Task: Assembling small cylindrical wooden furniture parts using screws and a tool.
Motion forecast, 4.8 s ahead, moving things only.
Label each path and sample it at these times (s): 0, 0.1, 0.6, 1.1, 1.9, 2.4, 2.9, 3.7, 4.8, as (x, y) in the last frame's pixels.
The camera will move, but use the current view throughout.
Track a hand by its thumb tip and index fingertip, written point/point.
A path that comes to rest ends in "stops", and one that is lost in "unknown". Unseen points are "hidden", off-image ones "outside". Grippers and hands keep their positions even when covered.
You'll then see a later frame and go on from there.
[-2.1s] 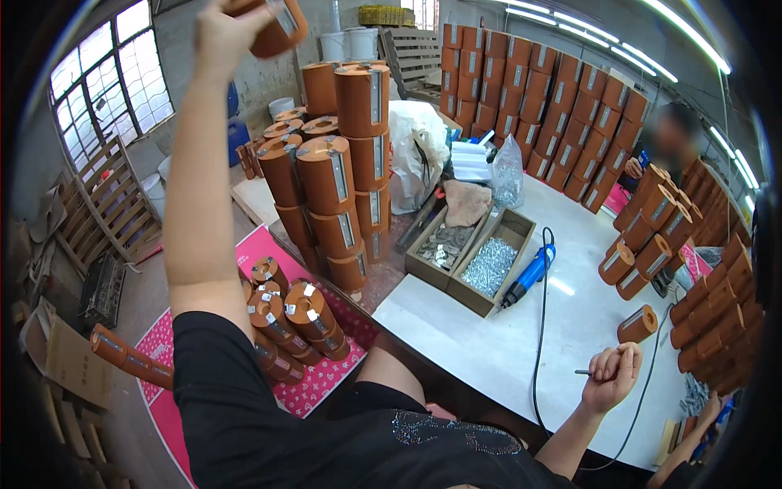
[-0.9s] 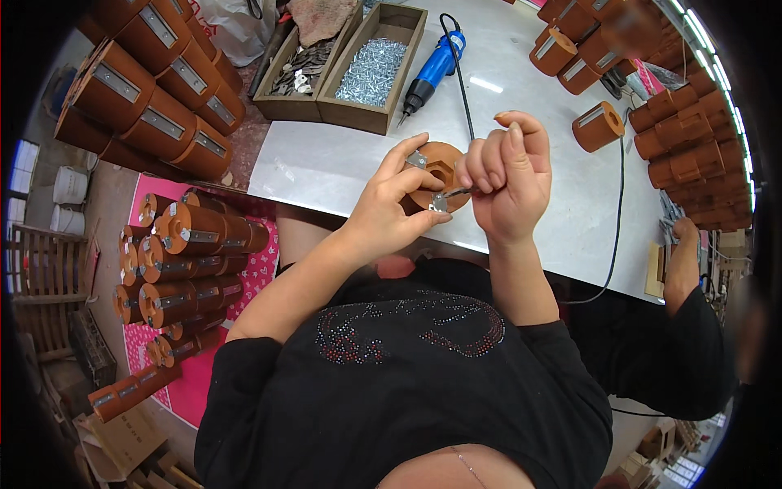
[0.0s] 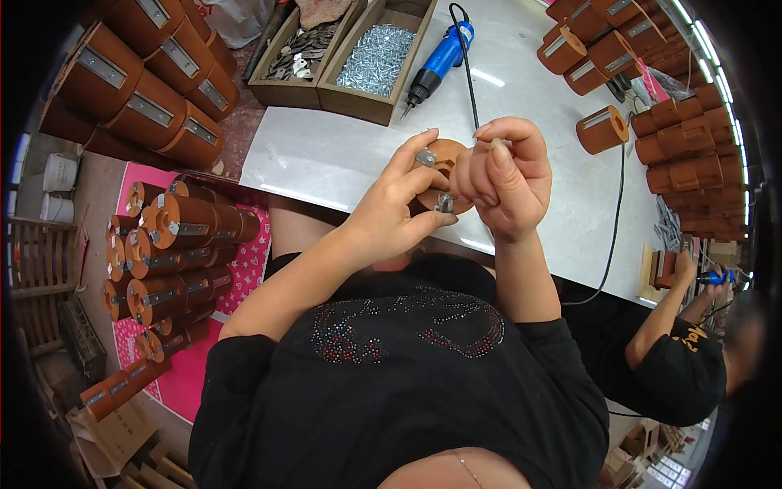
brown wooden cylinder with metal brackets: (445, 176) (445, 177) (447, 178) (471, 166) (445, 172) (422, 170) (426, 170) (432, 172) (412, 158)
small red-handled screwdriver: (470, 193) (470, 192) (473, 198) (465, 194) (453, 187) (535, 177) (461, 176) (457, 172) (475, 169)
left hand: (447, 220)/(446, 190) (447, 220)/(446, 190) (446, 220)/(449, 193) (477, 203)/(468, 191) (456, 215)/(444, 190) (397, 202)/(407, 172) (445, 196)/(424, 172) (439, 207)/(432, 175) (390, 188)/(409, 153)
right hand: (502, 149)/(484, 133) (506, 146)/(489, 130) (499, 156)/(481, 139) (494, 149)/(485, 133) (473, 126)/(461, 139) (610, 141)/(582, 141) (514, 115)/(487, 125) (444, 135)/(434, 83) (527, 151)/(533, 111)

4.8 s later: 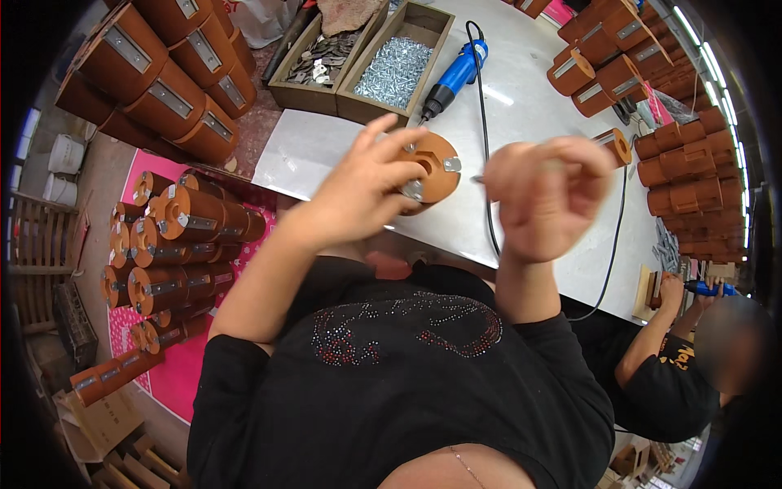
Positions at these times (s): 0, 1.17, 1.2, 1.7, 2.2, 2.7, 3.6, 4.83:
brown wooden cylinder with metal brackets: (426, 169) (426, 157) (424, 155) (350, 143) (121, 331) (139, 327) (143, 339) hidden
small red-handled screwdriver: (491, 181) (495, 188) (492, 188) (523, 165) (449, 153) (431, 157) (397, 187) (589, 284)
left hand: (402, 196)/(424, 163) (435, 190)/(425, 167) (430, 190)/(421, 166) (289, 281)/(263, 258) (112, 353)/(102, 357) (129, 337)/(120, 343) (126, 332)/(114, 340) unknown
right hand: (538, 168)/(546, 132) (551, 139)/(547, 119) (548, 138)/(543, 117) (575, 117)/(561, 99) (493, 78)/(469, 54) (458, 77)/(437, 54) (442, 109)/(430, 82) (629, 264)/(630, 256)

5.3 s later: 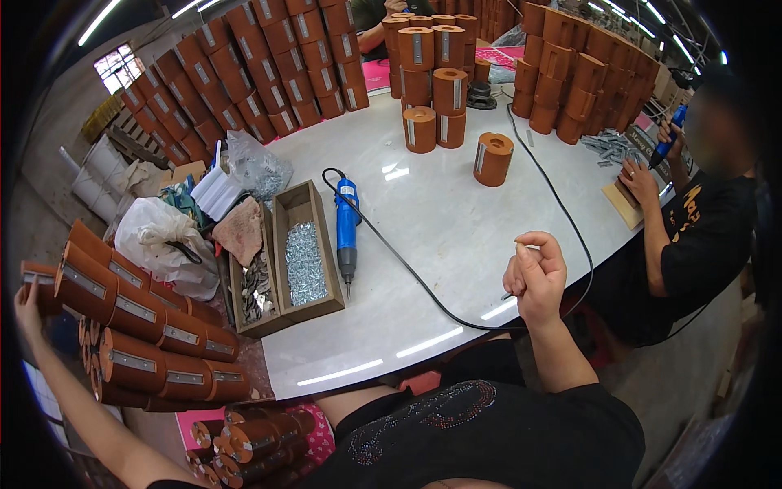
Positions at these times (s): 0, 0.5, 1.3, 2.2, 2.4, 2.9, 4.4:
brown wooden cylinder with metal brackets: (43, 287) (160, 278) (386, 324) (386, 323) (384, 324) (382, 326) (389, 326)
small red-handled screwdriver: (505, 306) (491, 305) (390, 337) (371, 336) (360, 345) (359, 340) (419, 297)
left hand: (30, 305)/(29, 310) (112, 319)/(89, 282) (404, 352)/(387, 333) (401, 349)/(389, 334) (404, 352)/(391, 339) (401, 348)/(385, 331) (403, 320)/(397, 275)

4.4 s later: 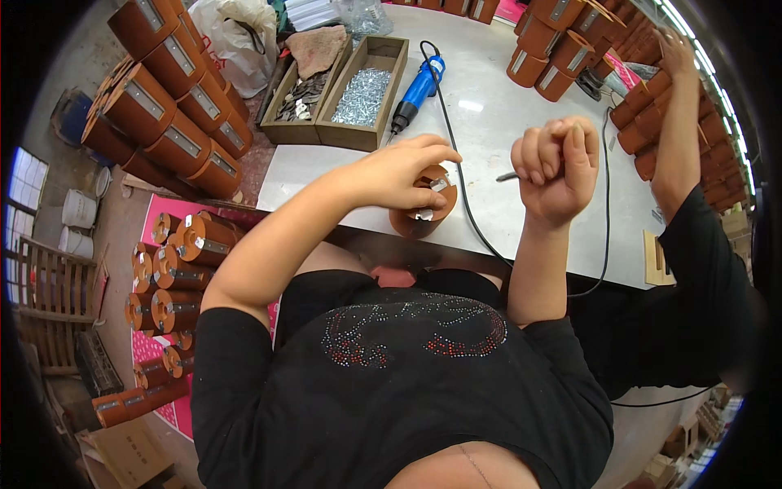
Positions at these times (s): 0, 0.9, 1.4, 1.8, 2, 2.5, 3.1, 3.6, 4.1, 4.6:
brown wooden cylinder with metal brackets: (423, 199) (413, 178) (418, 168) (416, 170) (416, 170) (417, 176) (418, 169) stops
small red-handled screwdriver: (516, 175) (500, 195) (460, 175) (429, 169) (426, 170) (422, 172) (419, 169) (418, 170) (418, 170) (413, 166)
left hand: (441, 198)/(454, 153) (411, 197)/(430, 170) (434, 191)/(420, 172) stops
right hand: (578, 132)/(560, 133) (550, 148)/(532, 152) (502, 120)/(485, 126) (453, 111)/(441, 120) (449, 116)/(439, 124) (396, 129)/(392, 123) (423, 116)/(419, 123) (416, 128)/(410, 136) (422, 119)/(418, 129) (437, 119)/(421, 134)

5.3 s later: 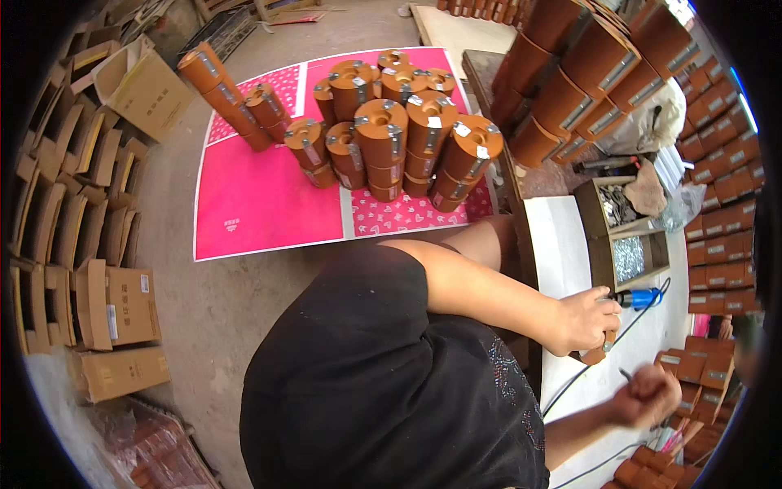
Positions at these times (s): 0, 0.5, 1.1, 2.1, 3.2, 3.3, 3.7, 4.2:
brown wooden cylinder with metal brackets: (595, 336) (298, 60) (258, 74) stops
brown wooden cylinder with metal brackets: (663, 37) (663, 37) (663, 37) (663, 37) hidden (752, 210) (591, 337) (586, 341)
small red-handled screwdriver: (631, 379) (637, 377) (631, 370) (628, 365) (602, 448) (607, 445) (613, 427) (615, 361)
left hand: (577, 344)/(587, 340) (302, 62)/(291, 48) (261, 71)/(252, 61) (263, 29)/(250, 23) unknown
right hand: (669, 390)/(666, 375) (686, 386)/(668, 380) (682, 374)/(668, 360) (674, 372)/(667, 358) (629, 463)/(627, 453) (634, 462)/(633, 452) (643, 443)/(642, 432) (647, 366)/(644, 355)

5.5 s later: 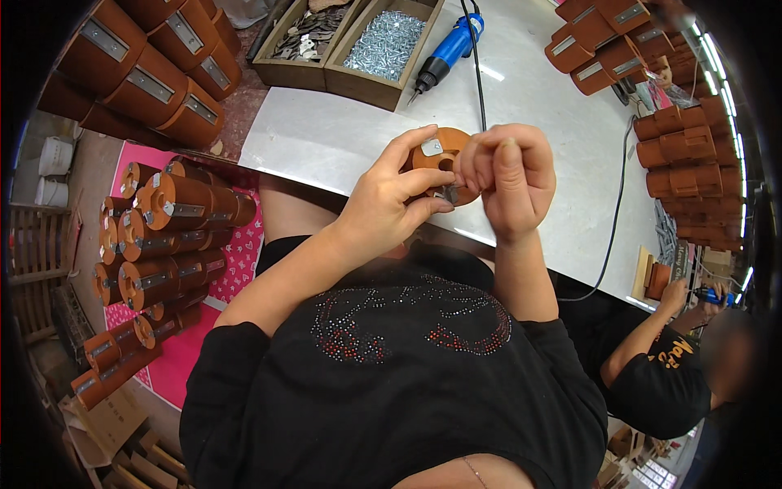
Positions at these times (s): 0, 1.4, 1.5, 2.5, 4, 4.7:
brown wooden cylinder with metal brackets: (445, 166) (452, 168) (453, 167) (449, 168) (429, 148) (385, 119)
small red-handled screwdriver: (464, 185) (458, 183) (456, 183) (525, 174) (547, 211) (545, 214)
left hand: (441, 206)/(450, 175) (455, 213)/(450, 181) (456, 213)/(450, 181) (449, 209)/(452, 182) (449, 185)/(454, 168) (411, 154)/(391, 116)
right hand: (519, 149)/(503, 138) (488, 116)/(481, 99) (490, 121)/(480, 105) (609, 148)/(586, 148) (617, 177)/(600, 177) (611, 180)/(595, 180)

